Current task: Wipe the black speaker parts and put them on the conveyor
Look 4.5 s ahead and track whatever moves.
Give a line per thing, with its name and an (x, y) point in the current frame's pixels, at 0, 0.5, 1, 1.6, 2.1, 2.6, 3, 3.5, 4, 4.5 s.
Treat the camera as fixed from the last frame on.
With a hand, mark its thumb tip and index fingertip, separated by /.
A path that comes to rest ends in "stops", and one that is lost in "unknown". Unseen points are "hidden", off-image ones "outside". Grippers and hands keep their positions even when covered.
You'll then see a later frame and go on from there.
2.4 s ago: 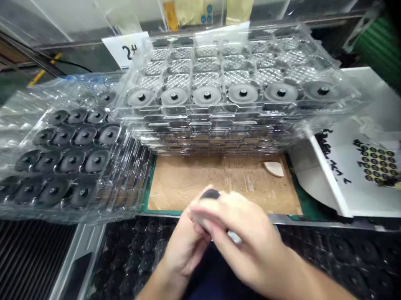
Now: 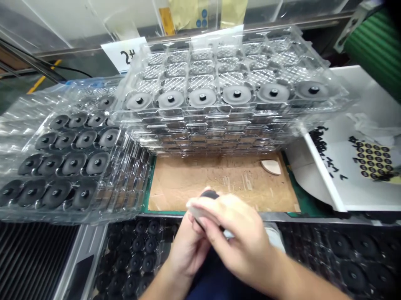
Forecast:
black oval speaker part: (208, 204) (209, 213) (213, 236) (204, 213) (216, 216) (218, 234) (221, 241) (224, 241) (231, 223) (236, 213)
white wedge-shaped sponge: (197, 212) (227, 218) (220, 202) (216, 192) stops
left hand: (203, 213)/(206, 190) (205, 225)/(208, 192) (216, 217)/(220, 202) (184, 207)/(209, 192) (228, 238)/(187, 188) (227, 261)/(202, 186) (228, 272)/(209, 191) (238, 278)/(217, 192) (238, 244)/(231, 200) (225, 213)/(239, 223)
right hand: (219, 215)/(203, 203) (228, 218)/(215, 216) (214, 215)/(193, 223) (230, 188)/(223, 180) (241, 206)/(237, 193) (225, 238)/(216, 224) (230, 250)/(220, 233) (238, 258)/(238, 246) (253, 241)/(243, 223) (252, 209)/(260, 244)

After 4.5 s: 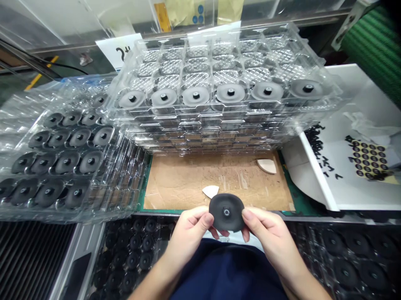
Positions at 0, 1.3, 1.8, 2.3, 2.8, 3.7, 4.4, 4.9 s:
black oval speaker part: (226, 212) hidden (179, 199) (173, 198) (175, 196) (169, 205) (168, 205) (174, 194)
black oval speaker part: hidden hidden hidden (276, 157) (243, 177) stops
white wedge-shaped sponge: (211, 191) (211, 191) (211, 191) (211, 191) (209, 195) (185, 199) (183, 211) (207, 202)

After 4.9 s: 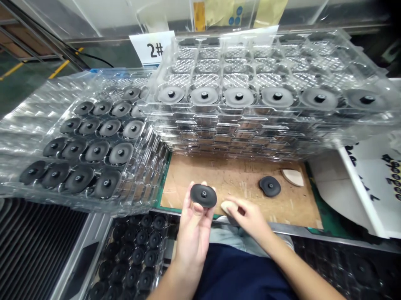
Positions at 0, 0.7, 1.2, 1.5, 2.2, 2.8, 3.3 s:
black oval speaker part: (204, 196) (219, 200) (228, 215) (224, 211) (218, 203) (231, 222) hidden
white wedge-shaped sponge: (228, 208) (216, 217) (248, 223) (248, 213) (246, 185) (249, 228) (209, 237)
left hand: (199, 200)/(194, 185) (222, 225)/(219, 192) (229, 238)/(221, 194) (231, 230)/(215, 189) (217, 214)/(211, 186) (234, 238)/(225, 198) unknown
right hand: (230, 201)/(225, 197) (232, 219)/(214, 206) (254, 234)/(239, 225) (252, 230)/(236, 219) (245, 191)/(237, 182) (254, 233)/(237, 227) (235, 233)/(213, 233)

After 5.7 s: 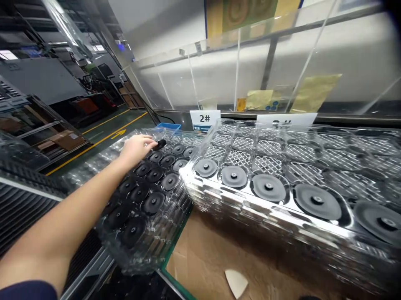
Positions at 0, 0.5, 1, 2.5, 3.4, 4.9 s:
black oval speaker part: (159, 144) (169, 146) stops
black oval speaker part: outside outside outside outside (198, 298) hidden
white wedge-shaped sponge: (236, 283) (236, 283) (236, 283) (236, 283) outside outside
right hand: (212, 279)/(210, 277) outside outside outside outside/(229, 296) unknown

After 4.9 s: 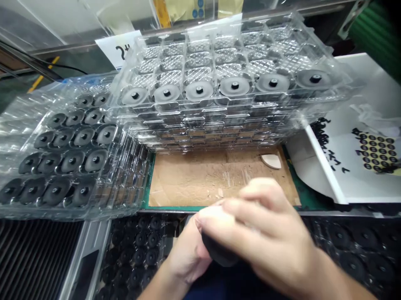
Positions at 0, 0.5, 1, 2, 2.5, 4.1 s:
black oval speaker part: hidden (207, 203) (197, 197) (210, 203) (193, 194) (206, 229)
white wedge-shaped sponge: (212, 213) (229, 192) (224, 179) (230, 208) (217, 192) (191, 222)
right hand: (225, 235)/(202, 236) (230, 187)/(227, 183) (222, 186)/(216, 176) (236, 221)/(222, 209) (222, 193)/(215, 187) (208, 216)/(192, 219)

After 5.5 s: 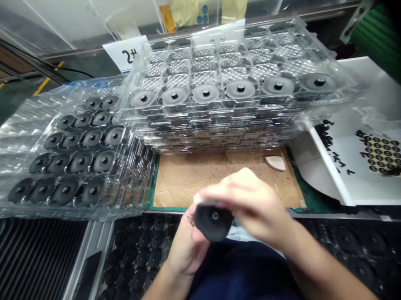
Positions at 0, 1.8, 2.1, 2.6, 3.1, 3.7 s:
black oval speaker part: (213, 220) (206, 219) (203, 214) (210, 221) (205, 228) (205, 215)
white wedge-shaped sponge: (200, 198) (230, 172) (224, 179) (206, 200) (178, 211) (236, 192)
left hand: (200, 237)/(213, 198) (188, 230)/(211, 192) (183, 223)/(207, 192) (199, 230)/(215, 210) (193, 227)/(213, 203) (185, 230)/(208, 191)
right hand: (222, 202)/(203, 203) (237, 180)/(224, 176) (234, 206)/(226, 204) (212, 202)/(196, 205) (202, 217)/(183, 220) (238, 191)/(231, 184)

